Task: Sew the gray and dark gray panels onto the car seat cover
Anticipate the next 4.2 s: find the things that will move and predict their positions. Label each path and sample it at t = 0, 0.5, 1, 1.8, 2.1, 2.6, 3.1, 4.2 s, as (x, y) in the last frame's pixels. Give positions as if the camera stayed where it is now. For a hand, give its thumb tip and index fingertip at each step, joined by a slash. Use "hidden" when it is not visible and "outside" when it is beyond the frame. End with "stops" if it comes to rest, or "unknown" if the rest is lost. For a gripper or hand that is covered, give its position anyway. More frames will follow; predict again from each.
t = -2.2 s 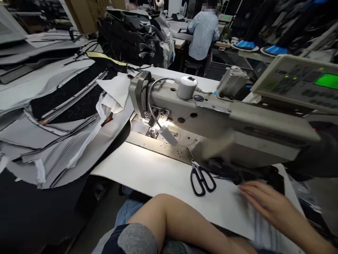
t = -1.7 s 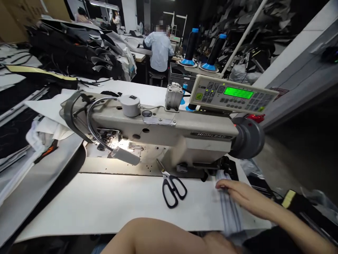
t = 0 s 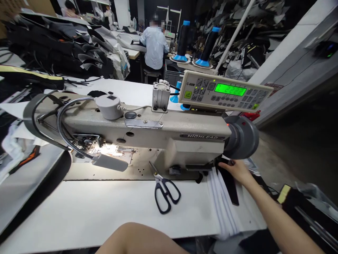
black-handled scissors: (163, 187) (163, 187) (163, 187) (169, 188) (169, 187) (167, 192) stops
small metal bobbin: hidden hidden hidden hidden hidden hidden outside (80, 191)
right hand: (220, 163)/(226, 166) (218, 168)/(222, 157) (170, 223)/(165, 209) (185, 197)/(189, 187) (185, 195)/(184, 186) (193, 199)/(194, 187) outside/(77, 249) (80, 183)/(85, 183)

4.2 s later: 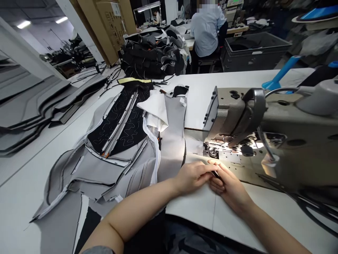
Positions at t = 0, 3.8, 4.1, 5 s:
black-handled scissors: (306, 202) (278, 188) (250, 181) (230, 171)
loose dark thread: hidden (208, 190) (209, 191) (207, 182)
left hand: (210, 176)/(217, 171) (199, 151)/(195, 155) (200, 153)/(196, 156) (199, 142)/(197, 145)
right hand: (215, 165)/(209, 165) (289, 198)/(282, 184) (254, 189)/(249, 173) (237, 176)/(233, 164)

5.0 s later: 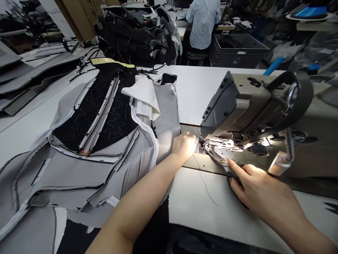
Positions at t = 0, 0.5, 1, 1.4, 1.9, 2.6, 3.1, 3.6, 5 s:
black-handled scissors: (228, 169) (233, 170) (239, 171) (244, 171) (242, 169) (248, 171) (216, 171) (255, 174) (226, 194)
left hand: (195, 139)/(192, 143) (192, 137)/(190, 139) (192, 136)/(190, 138) (192, 136)/(191, 138) (193, 136)/(192, 138) (192, 136)/(191, 138) (192, 136)/(190, 138) (191, 135)/(191, 137) (198, 149)/(194, 153)

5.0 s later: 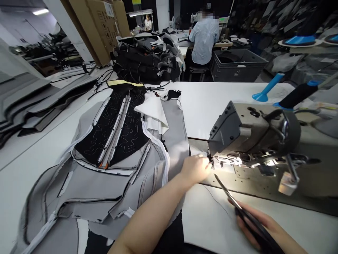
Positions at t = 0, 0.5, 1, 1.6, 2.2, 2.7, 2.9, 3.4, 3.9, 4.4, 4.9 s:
black-handled scissors: (239, 210) (265, 208) (297, 205) stops
gray and black car seat cover: (115, 162) (115, 162) (110, 167) (107, 182) (116, 182) (134, 187) (134, 189) (133, 191) (132, 190) (136, 188) (134, 186)
dark gray fabric panel: (166, 236) (166, 236) (166, 236) (186, 208) hidden hidden hidden hidden hidden hidden outside
loose dark thread: (217, 199) (244, 219) (230, 234) hidden hidden hidden hidden hidden hidden hidden hidden
left hand: (207, 163)/(204, 166) outside (180, 174)/(176, 158) (174, 174)/(177, 167) (189, 154)/(191, 147) (208, 161)/(208, 159) (208, 161)/(207, 160) (208, 166)/(207, 163) (209, 178)/(209, 171) (222, 186)/(222, 182) (204, 252)/(215, 199)

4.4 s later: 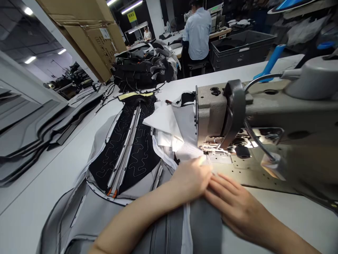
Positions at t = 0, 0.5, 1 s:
dark gray fabric panel: hidden (175, 251) (179, 243)
left hand: (209, 179)/(212, 176) (174, 246)/(199, 193) (209, 195)/(206, 167)
right hand: (220, 203)/(202, 194) (165, 227)/(160, 220) outside

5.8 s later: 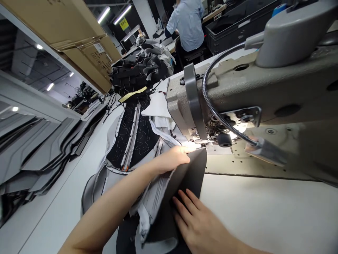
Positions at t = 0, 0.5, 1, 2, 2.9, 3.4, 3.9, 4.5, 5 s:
gray and black car seat cover: (137, 166) (140, 167) (139, 165) (141, 162) (141, 163) (141, 160) (142, 158) (143, 156) (144, 153)
dark gray fabric panel: (182, 201) (181, 249) (174, 246) (170, 235) (176, 238) (178, 229) (185, 224) (190, 221) (191, 220)
left hand: (192, 165)/(203, 153) (200, 170)/(205, 151) (197, 195)/(200, 161) (198, 174)/(202, 152) (191, 176)/(199, 159) (197, 175)/(203, 153) (191, 155)/(202, 152) (196, 171)/(201, 152) (192, 174)/(202, 156)
right hand: (176, 225)/(172, 212) (190, 231)/(191, 237) (194, 229)/(187, 223) (204, 222)/(194, 212) (202, 211)/(194, 203) (211, 207)/(199, 196) (213, 198)/(198, 189) (213, 194)/(198, 182) (224, 212)/(199, 193)

